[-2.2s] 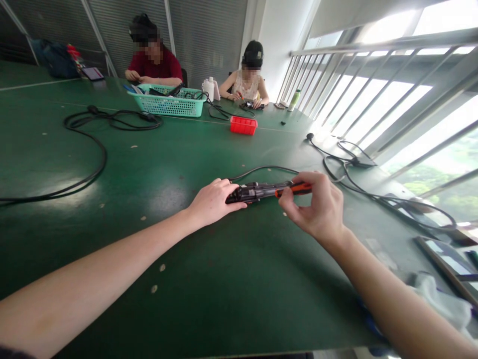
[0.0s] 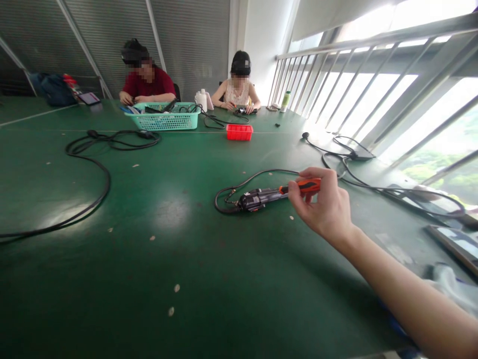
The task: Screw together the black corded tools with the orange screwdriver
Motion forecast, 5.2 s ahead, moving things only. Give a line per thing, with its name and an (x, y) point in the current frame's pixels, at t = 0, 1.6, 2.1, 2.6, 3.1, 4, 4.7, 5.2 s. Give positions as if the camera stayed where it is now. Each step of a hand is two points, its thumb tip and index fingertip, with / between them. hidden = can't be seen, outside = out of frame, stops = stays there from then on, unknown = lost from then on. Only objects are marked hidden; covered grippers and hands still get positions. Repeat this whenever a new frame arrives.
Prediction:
orange and black screwdriver: (305, 186) (298, 187) (293, 201) (280, 203) (314, 191) (313, 186) (304, 189) (289, 205)
right hand: (290, 186)/(303, 175) (285, 189)/(297, 173) (278, 204)/(288, 189) (269, 210)/(276, 197) (300, 187)/(311, 183) (295, 185)/(312, 175) (287, 193)/(301, 182) (272, 207)/(283, 199)

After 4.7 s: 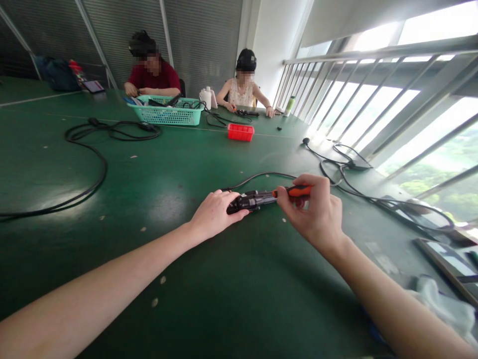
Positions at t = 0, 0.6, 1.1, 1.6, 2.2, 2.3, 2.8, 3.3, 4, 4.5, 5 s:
orange and black screwdriver: (297, 191) (281, 207) (282, 204) (315, 189) (296, 189) (294, 191) (298, 189) (295, 202) (281, 203) (306, 191) (296, 195)
right hand: (280, 195)/(295, 185) (264, 207)/(275, 200) (266, 206)/(276, 196) (297, 190)/(312, 183) (278, 197)/(295, 179) (278, 196)/(293, 180) (280, 192)/(296, 180) (278, 201)/(293, 194) (265, 207)/(278, 195) (289, 190)/(303, 184) (281, 194)/(292, 187)

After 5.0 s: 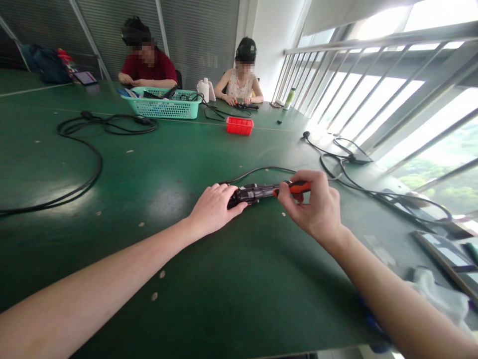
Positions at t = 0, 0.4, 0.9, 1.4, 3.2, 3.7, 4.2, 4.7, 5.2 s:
orange and black screwdriver: (297, 188) (295, 185) (302, 181) (287, 194) hidden hidden hidden (364, 154) (360, 155)
black corded electric tool: (256, 192) (256, 193) (257, 194) (261, 195) hidden hidden hidden (361, 193) (361, 193)
left hand: (246, 203)/(238, 194) (244, 204)/(241, 192) (246, 207)/(243, 193) (246, 206)/(249, 192) (230, 200)/(230, 190) stops
right hand: (282, 187)/(293, 180) (281, 189)/(293, 168) (284, 185)/(300, 168) (274, 197)/(269, 190) unknown

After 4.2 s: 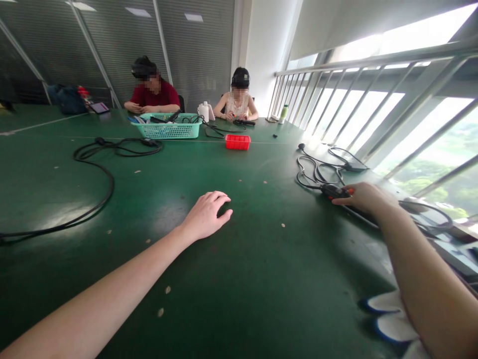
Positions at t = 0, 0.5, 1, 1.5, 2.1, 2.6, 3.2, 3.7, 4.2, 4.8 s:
orange and black screwdriver: hidden (353, 165) (351, 166) (361, 170) (353, 172) (364, 169) (351, 193) (352, 192) (350, 190) hidden

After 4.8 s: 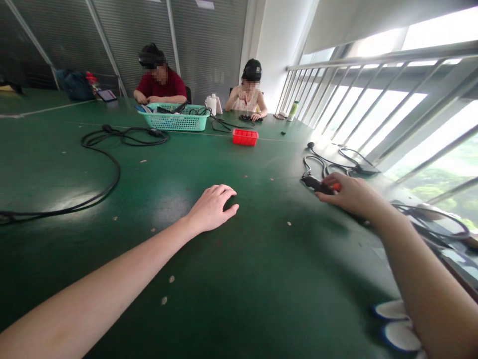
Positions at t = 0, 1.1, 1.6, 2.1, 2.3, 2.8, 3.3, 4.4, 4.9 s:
orange and black screwdriver: hidden (297, 199) (352, 192) (356, 191) (351, 190) (306, 191) (304, 193) (350, 187) (362, 194)
black plastic tool cover: hidden (274, 187) (282, 193) (282, 193) (282, 193) (282, 193) (280, 194) (325, 183) (342, 191)
left hand: (238, 207)/(237, 197) (236, 195)/(233, 192) (240, 208)/(240, 193) (233, 201)/(231, 185) (235, 203)/(235, 193) (239, 207)/(246, 202) (242, 212)/(239, 189) (247, 206)/(244, 183) (243, 210)/(247, 198)

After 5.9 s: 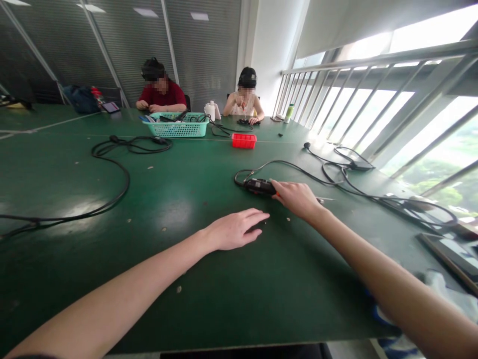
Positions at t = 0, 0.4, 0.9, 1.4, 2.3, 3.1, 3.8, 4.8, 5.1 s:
orange and black screwdriver: (299, 195) (293, 204) (301, 205) hidden hidden hidden (265, 198) (272, 205) (271, 214)
black corded electric tool: (269, 188) (254, 191) (254, 190) (254, 188) (259, 192) stops
left hand: (262, 232)/(274, 217) (238, 200)/(243, 191) (230, 194)/(232, 184) (230, 195)/(237, 181) (240, 194)/(242, 186) (241, 204)/(245, 188) (247, 206)/(247, 193) (245, 202)/(244, 190) (244, 204)/(245, 192)
right hand: (276, 196)/(276, 188) (262, 198)/(258, 186) (267, 194)/(261, 184) (265, 192)/(263, 185) (269, 193)/(264, 186) (258, 214)/(258, 216) (259, 196)/(257, 196) (260, 202)/(255, 195) (259, 216)/(251, 212)

